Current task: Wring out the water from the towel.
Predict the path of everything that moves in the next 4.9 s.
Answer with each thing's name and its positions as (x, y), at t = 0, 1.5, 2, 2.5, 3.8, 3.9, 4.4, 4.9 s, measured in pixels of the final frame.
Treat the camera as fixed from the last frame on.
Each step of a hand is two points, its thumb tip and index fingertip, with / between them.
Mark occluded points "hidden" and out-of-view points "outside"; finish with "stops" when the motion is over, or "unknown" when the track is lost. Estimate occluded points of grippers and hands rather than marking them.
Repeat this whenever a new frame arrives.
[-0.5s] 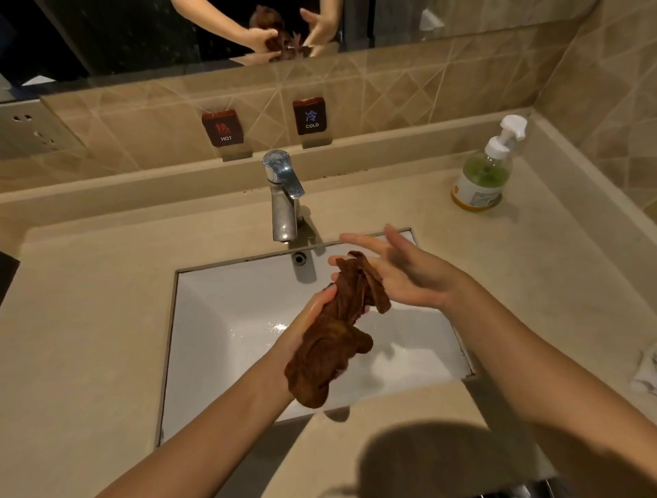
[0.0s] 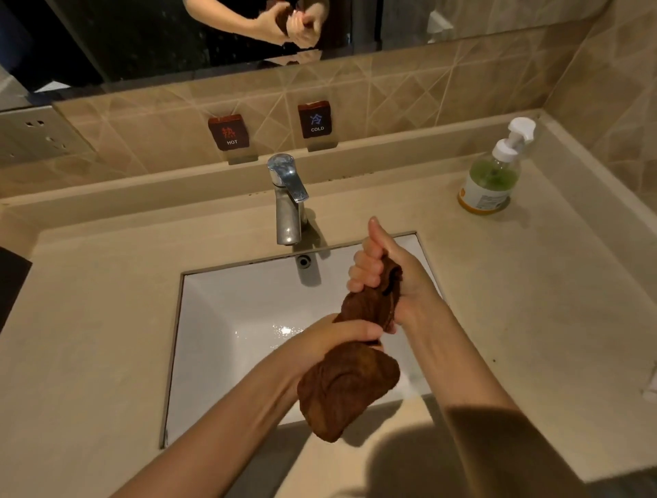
brown towel: (356, 347) (325, 322) (342, 350) (384, 329) (535, 234) (529, 226) (586, 192) (532, 276)
left hand: (386, 329)/(391, 333) (347, 307)/(347, 318) (372, 341)/(373, 346) (419, 312)/(408, 315) (416, 141)/(427, 130) (418, 119)/(421, 109) (540, 109)/(505, 104) (441, 242)/(435, 248)
right hand: (366, 215)/(374, 255) (341, 230)/(328, 250) (338, 243)/(340, 274) (392, 229)/(380, 258) (613, 183)/(604, 192) (645, 161)/(639, 170) outside (629, 245)/(621, 233)

